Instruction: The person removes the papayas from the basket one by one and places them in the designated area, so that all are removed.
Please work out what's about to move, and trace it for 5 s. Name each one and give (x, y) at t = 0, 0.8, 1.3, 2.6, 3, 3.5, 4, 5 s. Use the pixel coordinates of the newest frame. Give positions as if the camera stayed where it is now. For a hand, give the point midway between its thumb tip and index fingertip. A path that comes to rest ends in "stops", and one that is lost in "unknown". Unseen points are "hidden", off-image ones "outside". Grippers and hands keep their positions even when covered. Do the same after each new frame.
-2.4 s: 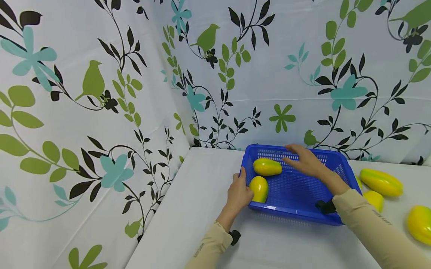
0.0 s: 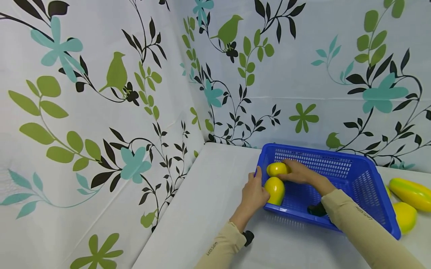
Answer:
yellow papaya: (280, 170) (286, 170) (308, 167) (380, 170) (415, 181) outside outside outside
right hand: (274, 170) (280, 169) (299, 164) (368, 165) (402, 176) outside outside outside

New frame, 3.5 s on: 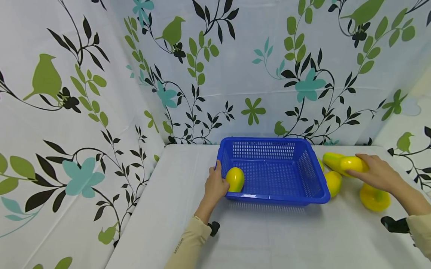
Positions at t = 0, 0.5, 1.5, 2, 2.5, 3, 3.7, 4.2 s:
yellow papaya: (355, 166) (362, 163) (368, 161) (364, 168) (362, 171) (368, 166) stops
right hand: (347, 162) (358, 160) (365, 160) (361, 166) (358, 166) (320, 143) (241, 166) (229, 172)

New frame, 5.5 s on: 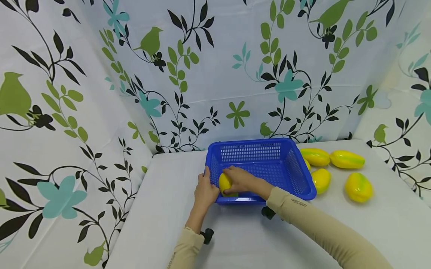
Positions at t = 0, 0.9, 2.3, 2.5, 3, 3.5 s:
yellow papaya: (228, 185) (244, 173) (290, 166) (305, 167) (326, 172) (339, 185)
right hand: (219, 182) (233, 169) (282, 161) (296, 161) (317, 166) (329, 179)

